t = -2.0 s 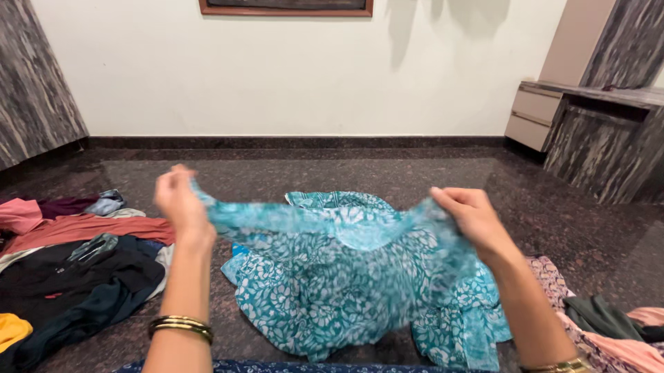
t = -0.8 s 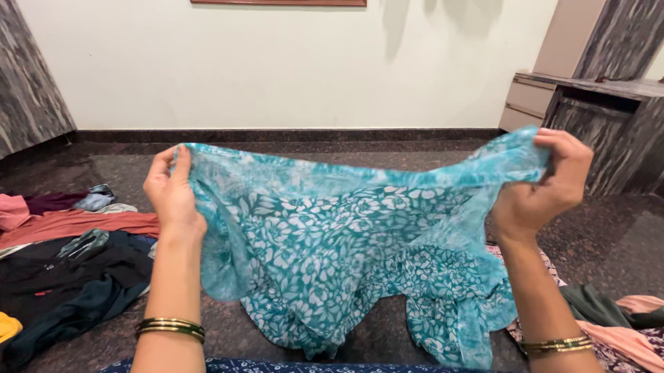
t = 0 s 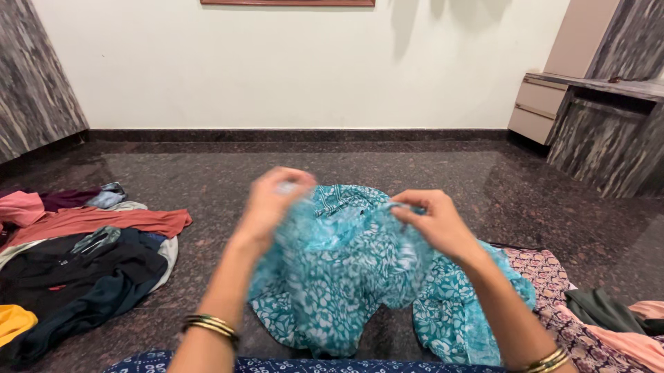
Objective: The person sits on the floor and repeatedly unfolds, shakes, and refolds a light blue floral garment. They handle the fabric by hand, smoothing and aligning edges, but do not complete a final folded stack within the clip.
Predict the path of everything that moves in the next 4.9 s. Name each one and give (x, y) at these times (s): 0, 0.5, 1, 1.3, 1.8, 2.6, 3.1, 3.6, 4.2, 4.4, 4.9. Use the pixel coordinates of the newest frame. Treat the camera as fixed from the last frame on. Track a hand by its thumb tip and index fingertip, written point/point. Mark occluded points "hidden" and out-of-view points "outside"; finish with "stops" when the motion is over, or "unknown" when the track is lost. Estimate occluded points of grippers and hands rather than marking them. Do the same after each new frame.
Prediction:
light blue floral garment: (348, 269) (349, 270) (338, 243) (340, 259) (340, 257) (351, 279) (333, 260) (338, 268) (341, 276) (342, 272) (353, 286)
left hand: (305, 190)/(303, 185) (313, 168)/(304, 175) (185, 156)/(183, 168) (167, 164)/(173, 174) (171, 166)/(178, 177) (340, 193)/(341, 200) (185, 166)/(203, 164) (180, 167)/(196, 191) (175, 165)/(176, 183) (182, 166)/(182, 184) (373, 243)/(377, 236)
right hand: (393, 213)/(386, 212) (396, 254)/(392, 244) (480, 198)/(463, 188) (461, 203)/(455, 202) (457, 197)/(463, 193) (379, 239)/(398, 237) (465, 208)/(465, 202) (443, 220)/(446, 219) (446, 234)/(447, 224) (452, 218)/(444, 218) (363, 228)/(361, 232)

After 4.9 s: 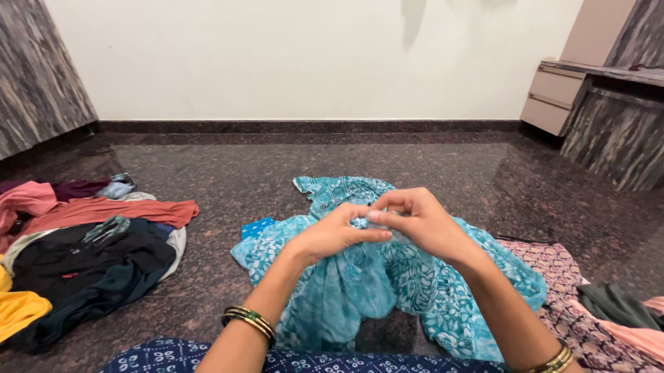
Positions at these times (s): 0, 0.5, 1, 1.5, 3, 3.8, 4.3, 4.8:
light blue floral garment: (363, 275) (346, 257) (348, 256) (348, 272) (343, 248) (371, 276) (341, 253) (336, 251)
left hand: (384, 231)/(388, 225) (168, 144)/(181, 167) (158, 160)/(173, 164) (186, 153)/(204, 173) (173, 164)/(188, 177) (373, 229)/(368, 222) (215, 178)/(219, 176) (188, 183)/(191, 180)
right hand: (374, 216)/(372, 220) (477, 244)/(476, 241) (472, 191)/(462, 177) (433, 198)/(438, 204) (481, 194)/(470, 196) (382, 236)/(384, 228) (476, 215)/(472, 213) (460, 204)/(452, 192)

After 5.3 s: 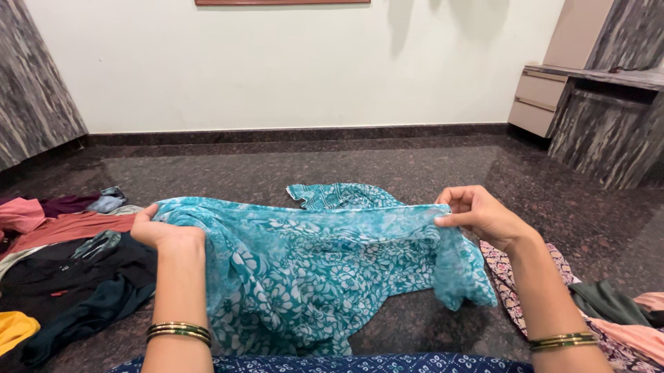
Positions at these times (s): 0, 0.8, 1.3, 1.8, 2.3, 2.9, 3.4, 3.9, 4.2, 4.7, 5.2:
light blue floral garment: (316, 264) (320, 258) (346, 280) (339, 271) (346, 276) (322, 266) (343, 278) (340, 267) (336, 263) (317, 250) (319, 256)
left hand: (154, 202)/(165, 194) (204, 185)/(196, 184) (367, 248)/(375, 232) (335, 202)/(330, 190) (351, 205)/(343, 215) (298, 180)/(303, 194) (352, 203)/(344, 213) (334, 225)/(322, 222) (305, 200)/(299, 198) (193, 158)/(206, 180) (150, 183)/(171, 194)
right hand: (438, 223)/(440, 215) (431, 189)/(427, 198) (364, 225)/(360, 226) (368, 236)/(365, 230) (366, 222)/(372, 211) (356, 238)/(353, 230) (360, 225)/(361, 226) (392, 251)/(399, 247) (404, 202)/(408, 203) (489, 196)/(484, 183) (455, 186)/(446, 178)

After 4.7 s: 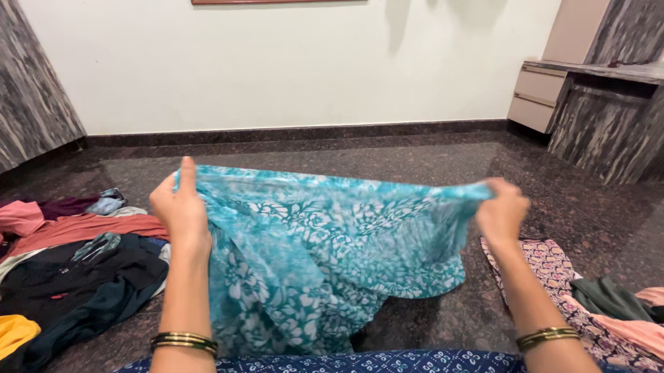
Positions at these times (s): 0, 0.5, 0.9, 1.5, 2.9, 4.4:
light blue floral garment: (316, 249) (319, 254) (310, 263) (336, 276) (323, 264) (341, 276)
left hand: (190, 159)/(203, 180) (148, 184)/(169, 195) (156, 184)/(173, 191) (359, 241)/(367, 225) (198, 193)/(188, 197) (319, 212)/(312, 207)
right hand: (489, 191)/(483, 179) (454, 182)/(444, 174) (429, 194)/(427, 196) (361, 217)/(360, 215) (458, 184)/(453, 174) (380, 262)/(377, 250)

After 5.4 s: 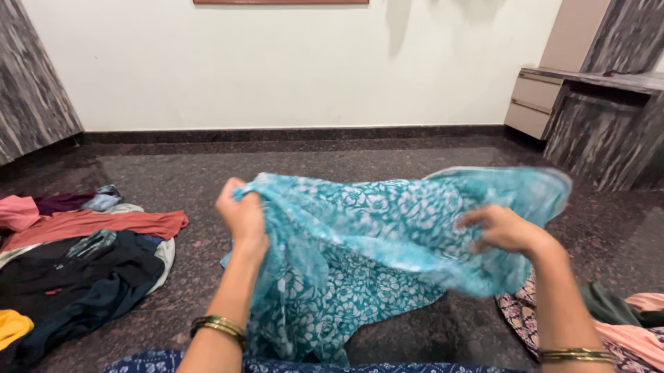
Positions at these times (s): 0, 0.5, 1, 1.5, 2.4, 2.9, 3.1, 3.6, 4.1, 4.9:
light blue floral garment: (353, 249) (359, 287) (340, 274) (349, 283) (349, 290) (339, 264) (338, 264) (333, 263) (351, 289) (336, 285)
left hand: (255, 190)/(250, 199) (329, 213)/(323, 217) (241, 192)/(233, 194) (323, 212)/(314, 215) (324, 204)/(311, 213) (265, 190)/(247, 195) (254, 192)/(234, 197) (232, 181)/(229, 187) (365, 237)/(364, 226) (321, 209)/(307, 207)
right hand: (468, 248)/(456, 225) (354, 247)/(359, 235) (417, 244)/(415, 245) (341, 247)/(348, 230) (361, 250)/(364, 244) (448, 195)/(448, 193) (468, 188)/(465, 184) (443, 189)/(439, 189) (362, 224)/(358, 224) (419, 215)/(419, 211)

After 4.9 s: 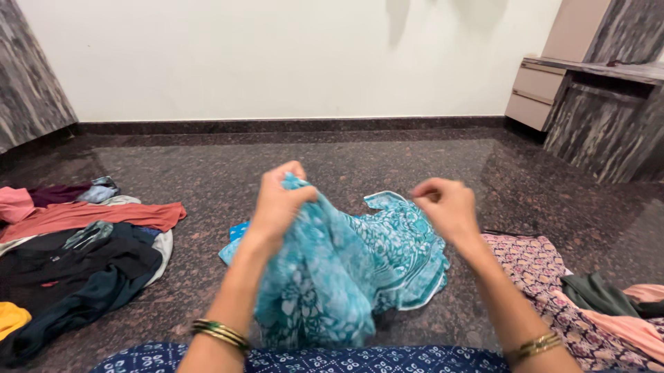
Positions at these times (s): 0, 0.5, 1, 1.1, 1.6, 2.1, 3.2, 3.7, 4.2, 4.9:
light blue floral garment: (332, 269) (325, 269) (338, 248) (335, 247) (329, 248) (330, 254) (394, 273) (363, 296) (366, 290) (369, 288)
left hand: (315, 194)/(300, 191) (323, 192)/(308, 192) (275, 168)/(258, 173) (261, 166)/(244, 171) (236, 173)/(219, 181) (242, 176)/(226, 183) (455, 222)/(418, 211) (339, 177)/(349, 186) (396, 211)/(391, 209) (394, 206)/(402, 195)
right hand: (415, 198)/(414, 194) (381, 218)/(377, 205) (439, 195)/(435, 184) (450, 190)/(449, 183) (463, 178)/(460, 176) (460, 173)/(452, 176) (464, 101)/(467, 113) (377, 213)/(373, 206) (396, 208)/(396, 205) (402, 204)/(414, 187)

